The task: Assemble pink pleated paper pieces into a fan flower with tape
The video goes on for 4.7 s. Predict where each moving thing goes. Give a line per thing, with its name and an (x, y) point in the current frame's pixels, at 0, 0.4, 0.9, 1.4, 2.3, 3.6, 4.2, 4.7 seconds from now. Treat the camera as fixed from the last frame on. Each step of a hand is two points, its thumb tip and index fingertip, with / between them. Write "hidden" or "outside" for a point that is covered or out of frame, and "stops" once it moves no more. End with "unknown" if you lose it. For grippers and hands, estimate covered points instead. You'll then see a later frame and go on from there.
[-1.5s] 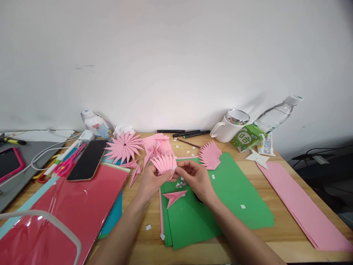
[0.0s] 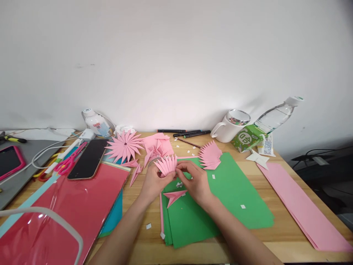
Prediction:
pink pleated paper fan: (167, 165) (166, 165) (166, 165) (166, 164) (165, 165) (157, 158) (161, 160) (163, 161)
folded pink paper petal: (174, 196) (174, 196) (174, 196) (174, 196) (174, 196) (175, 182) (181, 163) (183, 160)
left hand: (178, 174)/(176, 171) (178, 174)/(176, 170) (178, 174)/(176, 169) (178, 175)/(176, 168) (178, 173)/(174, 164) (170, 165)/(167, 163) (173, 167)/(168, 162) (176, 168)/(172, 167)
right hand: (179, 169)/(175, 172) (179, 169)/(174, 172) (178, 169)/(174, 171) (178, 170)/(174, 170) (179, 167)/(178, 172) (173, 189)/(173, 186) (183, 162)/(180, 164) (182, 163)/(181, 158)

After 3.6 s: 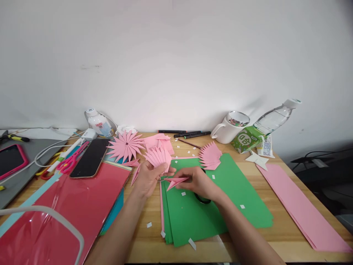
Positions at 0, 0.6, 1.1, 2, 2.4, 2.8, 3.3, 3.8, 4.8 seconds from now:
folded pink paper petal: (176, 181) (182, 162) (184, 159) (179, 160) (178, 161) (178, 161) (176, 161) stops
right hand: (173, 188)/(174, 185) (183, 161)/(181, 163) (183, 162)/(182, 158) (180, 167)/(179, 159) (178, 170)/(178, 161) (178, 169)/(176, 163) (176, 168)/(174, 159) (173, 176)/(173, 155) (172, 176)/(172, 157)

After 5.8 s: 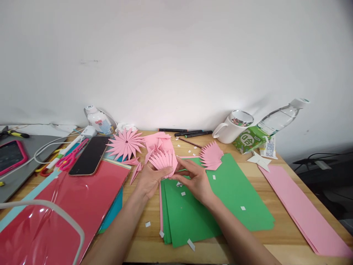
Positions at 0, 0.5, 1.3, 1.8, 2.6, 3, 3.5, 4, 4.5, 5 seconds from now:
pink pleated paper fan: (163, 160) (165, 163) (164, 162) (164, 161) (169, 166) (171, 167) (173, 169) (173, 169) (171, 166) (171, 165)
left hand: (175, 169)/(168, 153) (177, 170)/(172, 163) (176, 168)/(172, 162) (176, 170)/(171, 163) (180, 179)/(176, 171) (179, 179)/(174, 174) (182, 183)/(178, 175) (181, 181)/(180, 176) (181, 178)/(177, 174) (183, 177)/(179, 170)
right hand: (173, 178)/(173, 156) (177, 169)/(173, 162) (174, 174)/(174, 159) (173, 173)/(173, 160) (176, 168)/(175, 168) (180, 164)/(179, 166) (183, 166)/(183, 165) (183, 166)/(182, 165) (176, 175)/(180, 170) (177, 169)/(181, 171)

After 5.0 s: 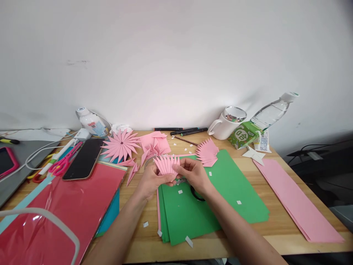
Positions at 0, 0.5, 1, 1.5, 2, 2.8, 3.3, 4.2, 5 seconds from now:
pink pleated paper fan: (167, 165) (164, 163) (161, 160) (146, 154) (144, 150) (158, 172) (157, 176) stops
white tape roll: (149, 163) (152, 165) (155, 166) (157, 168) (166, 160) (173, 150) (161, 151) (158, 147) (160, 150)
black-handled scissors: (192, 189) (192, 189) (192, 189) (192, 189) (192, 189) (192, 189) (192, 189) (192, 189) (190, 179)
left hand: (179, 176)/(174, 169) (171, 168)/(169, 163) (171, 167)/(167, 161) (160, 157)/(155, 156) (156, 154)/(151, 152) (160, 167)/(156, 157) (169, 163)/(165, 165) (159, 157)/(162, 164) (151, 156)/(154, 167)
right hand: (172, 169)/(176, 170) (172, 176)/(172, 154) (169, 172)/(172, 156) (171, 167)/(170, 163) (173, 168)/(169, 168) (180, 160)/(180, 160) (188, 170)/(182, 160) (205, 182)/(194, 182) (192, 176)/(181, 164)

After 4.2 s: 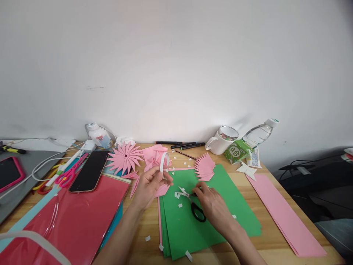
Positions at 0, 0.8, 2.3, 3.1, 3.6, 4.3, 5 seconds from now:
white tape roll: (164, 163) (166, 167) (174, 180) (151, 163) (150, 164) (157, 166) (168, 176)
black-handled scissors: (194, 202) (192, 194) (189, 191) (189, 189) (189, 194) (189, 192) (193, 177)
left hand: (165, 173)/(167, 179) (158, 172)/(160, 182) (175, 188)/(179, 194) (155, 170)/(157, 173) (159, 172)/(160, 177) (163, 176)/(164, 173) (166, 179)/(169, 179)
right hand: (204, 195)/(194, 196) (193, 191)/(183, 179) (189, 187)/(187, 188) (185, 186)/(184, 185) (176, 192)/(178, 188) (197, 191)/(188, 188) (188, 179)/(186, 170)

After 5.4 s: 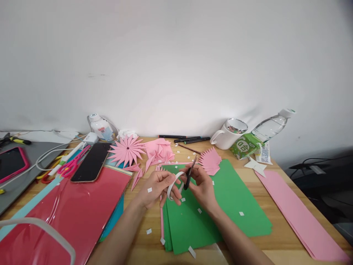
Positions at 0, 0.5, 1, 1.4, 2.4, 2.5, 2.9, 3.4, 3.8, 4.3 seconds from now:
white tape roll: (175, 185) (187, 182) (174, 168) (172, 167) (171, 167) (171, 167) (170, 167) (171, 167) (173, 169) (174, 172)
black-handled scissors: (190, 173) (197, 170) (192, 181) (193, 180) (194, 180) (193, 180) (192, 184) (195, 183) (192, 180) (186, 182)
left hand: (178, 175)/(179, 185) (189, 192)/(189, 194) (177, 180)/(181, 172) (175, 180)/(180, 163) (174, 178)/(177, 163) (174, 178)/(177, 162) (173, 177)/(177, 162) (172, 177)/(178, 164) (175, 173)/(174, 165) (176, 177)/(177, 169)
right hand: (182, 178)/(185, 169) (190, 170)/(194, 165) (185, 183)/(188, 170) (185, 182)/(190, 170) (185, 182)/(189, 169) (185, 181)/(188, 168) (183, 185)/(188, 172) (186, 183)/(188, 172) (184, 181)/(189, 166) (181, 187)/(177, 172)

